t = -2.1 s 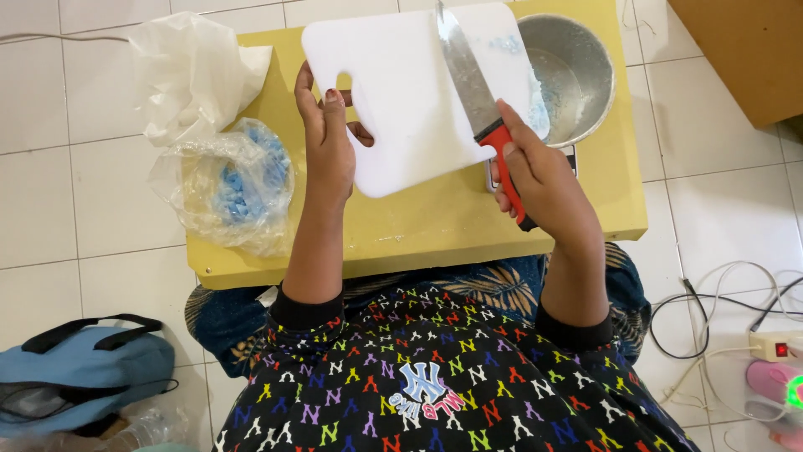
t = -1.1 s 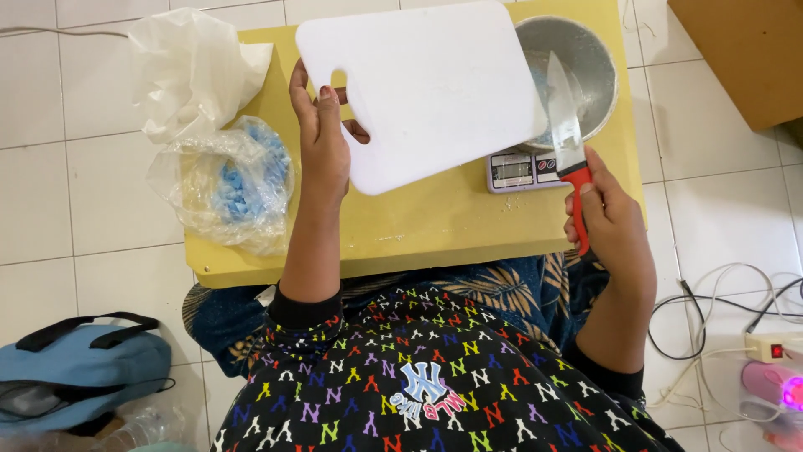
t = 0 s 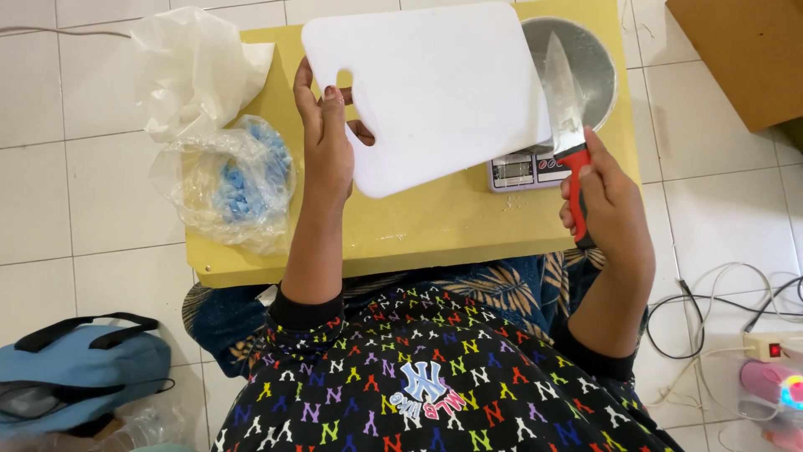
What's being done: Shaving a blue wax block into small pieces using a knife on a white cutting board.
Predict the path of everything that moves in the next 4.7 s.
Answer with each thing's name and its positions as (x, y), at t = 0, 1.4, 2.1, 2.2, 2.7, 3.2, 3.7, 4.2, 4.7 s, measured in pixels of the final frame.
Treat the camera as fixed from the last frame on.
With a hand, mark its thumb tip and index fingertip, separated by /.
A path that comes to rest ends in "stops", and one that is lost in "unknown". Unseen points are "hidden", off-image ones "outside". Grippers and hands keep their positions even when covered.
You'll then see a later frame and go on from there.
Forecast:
white cutting board: (423, 94) (411, 92) (407, 94) (402, 97) (378, 175) (383, 177) (388, 172) (393, 166) (389, 165)
red-handled knife: (568, 138) (579, 156) (575, 145) (586, 138) (487, 143) (444, 173) (445, 163) (432, 167) (425, 166)
left hand: (330, 94)/(309, 60) (313, 93)/(290, 62) (297, 95)/(280, 63) (291, 102)/(275, 68) (269, 185)/(263, 163) (293, 179)/(283, 161) (308, 175)/(292, 160) (342, 174)/(313, 153) (297, 189)/(284, 161)
right hand: (590, 173)/(588, 129) (599, 198)/(596, 155) (599, 182)/(592, 138) (607, 179)/(607, 133) (508, 211)/(517, 176) (458, 216)/(465, 191) (457, 214)/(466, 191) (445, 214)/(449, 188) (437, 214)/(444, 192)

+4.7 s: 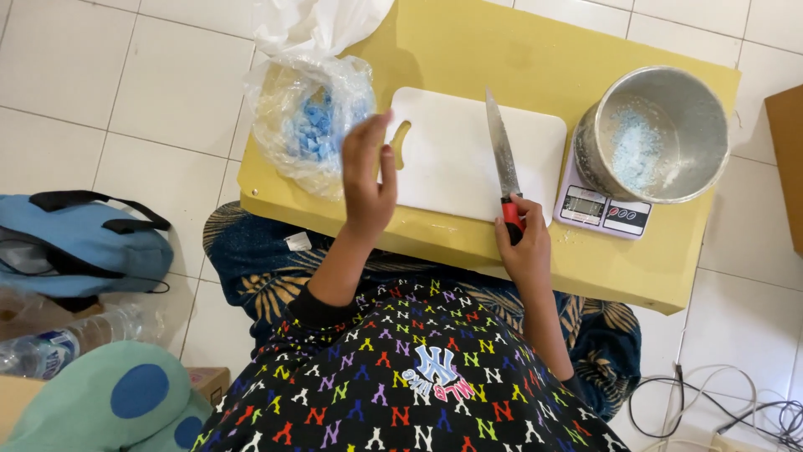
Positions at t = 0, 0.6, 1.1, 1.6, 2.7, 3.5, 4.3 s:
red-handled knife: (504, 169) (510, 165) (511, 166) (511, 166) (499, 154) (475, 173) (473, 171)
blue wax chunk: hidden hidden (367, 122) (385, 121) (465, 174) stops
left hand: (386, 148)/(388, 115) (402, 151)/(396, 130) (369, 139)/(368, 116) (398, 137)/(385, 105) (470, 183)/(464, 140) (453, 145)/(468, 117) (458, 136)/(447, 105)
right hand: (497, 220)/(512, 201) (501, 217)/(517, 198) (501, 217)/(518, 197) (502, 217)/(519, 198) (516, 198)/(517, 178) (484, 183)/(506, 177) (499, 155)/(519, 186)

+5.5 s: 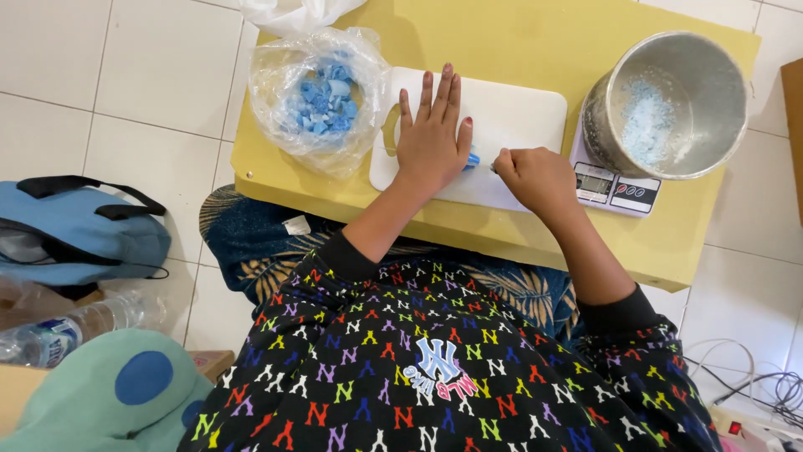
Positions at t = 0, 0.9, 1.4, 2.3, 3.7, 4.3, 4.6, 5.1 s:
red-handled knife: (481, 163) (480, 150) (481, 150) (479, 147) (482, 159) (480, 155) (478, 155) (479, 148)
left hand: (469, 120)/(456, 76) (472, 105)/(452, 68) (471, 105)/(451, 68) (462, 104)/(449, 70) (470, 112)/(454, 75) (463, 113)/(450, 79) (459, 111)/(450, 75) (466, 98)/(456, 61)
right hand: (506, 152)/(516, 184) (506, 137)/(520, 170) (508, 138)/(521, 172) (506, 133)/(522, 165) (511, 146)/(511, 178) (508, 143)/(522, 174) (504, 141)/(523, 169) (508, 136)/(529, 160)

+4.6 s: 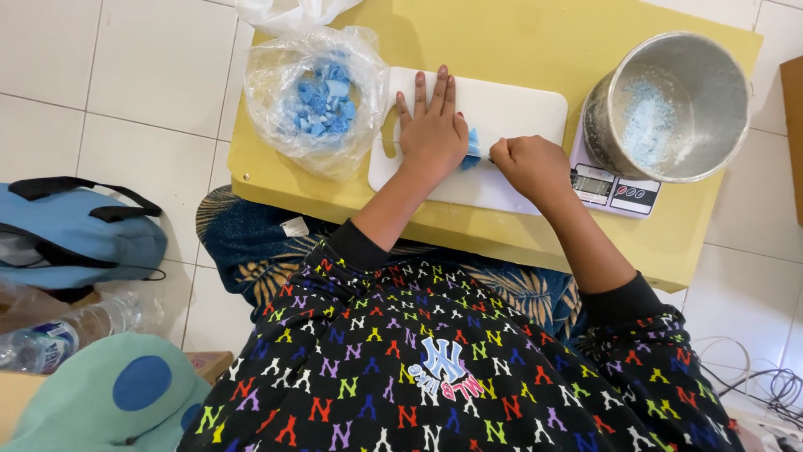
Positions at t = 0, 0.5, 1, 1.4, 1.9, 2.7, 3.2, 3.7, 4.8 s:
left hand: (458, 113)/(449, 76) (464, 100)/(454, 62) (462, 114)/(450, 77) (460, 116)/(448, 80) (459, 114)/(448, 78) (462, 100)/(451, 59) (459, 115)/(448, 76) stops
right hand: (503, 143)/(523, 172) (508, 138)/(528, 163) (507, 148)/(508, 180) (505, 151)/(497, 180) (504, 150)/(516, 184) (507, 143)/(512, 179) (505, 152)/(499, 180) (503, 151)/(522, 180) (506, 156)/(517, 193)

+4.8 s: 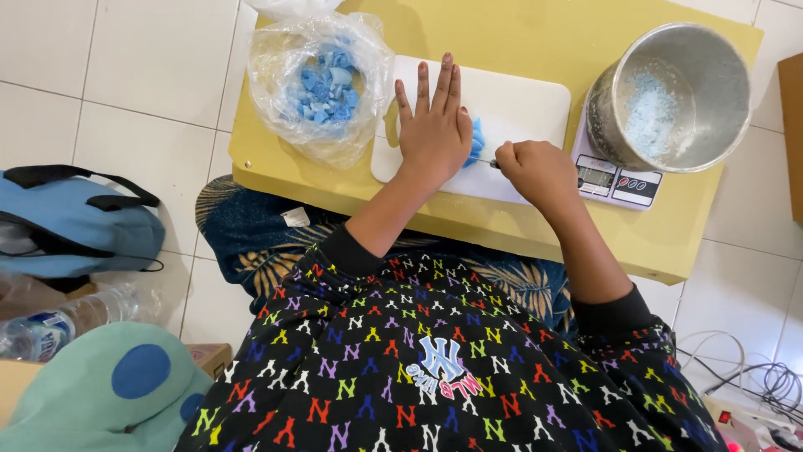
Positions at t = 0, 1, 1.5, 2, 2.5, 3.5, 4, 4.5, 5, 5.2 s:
red-handled knife: (478, 161) (476, 157) (475, 158) (475, 162) (474, 162) (473, 150) (472, 139) (474, 135) (477, 126) (478, 126)
left hand: (463, 109)/(455, 66) (456, 111)/(447, 73) (458, 109)/(449, 72) (457, 119)/(446, 80) (457, 117)/(447, 78) (493, 223)/(492, 205) (480, 188)/(478, 187) (483, 197)/(490, 189) (477, 157)/(481, 154) (469, 160)/(470, 151)
right hand: (509, 146)/(520, 183) (506, 143)/(523, 177) (501, 143)/(517, 179) (504, 149)/(521, 184) (502, 148)/(519, 181) (505, 144)/(514, 176) (509, 141)/(512, 178) (510, 138)/(509, 176) (516, 128)/(508, 171) (517, 127)/(511, 172)

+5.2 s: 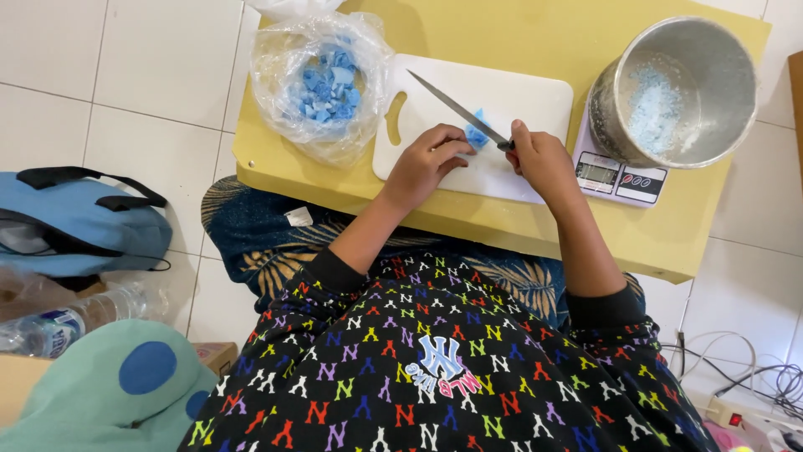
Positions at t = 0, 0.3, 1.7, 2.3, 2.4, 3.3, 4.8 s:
red-handled knife: (479, 126) (477, 147) (480, 157) stops
left hand: (470, 159)/(472, 151) (467, 147)/(475, 124) (473, 113)/(457, 71) (463, 112)/(452, 75) (464, 109)/(453, 73) (460, 115)/(450, 80) (468, 110)/(461, 67)
right hand: (518, 125)/(513, 170) (510, 137)/(513, 178) (506, 141)/(502, 176) (501, 142)/(517, 178) (502, 140)/(520, 176) (501, 144)/(521, 176) (508, 145)/(526, 182)

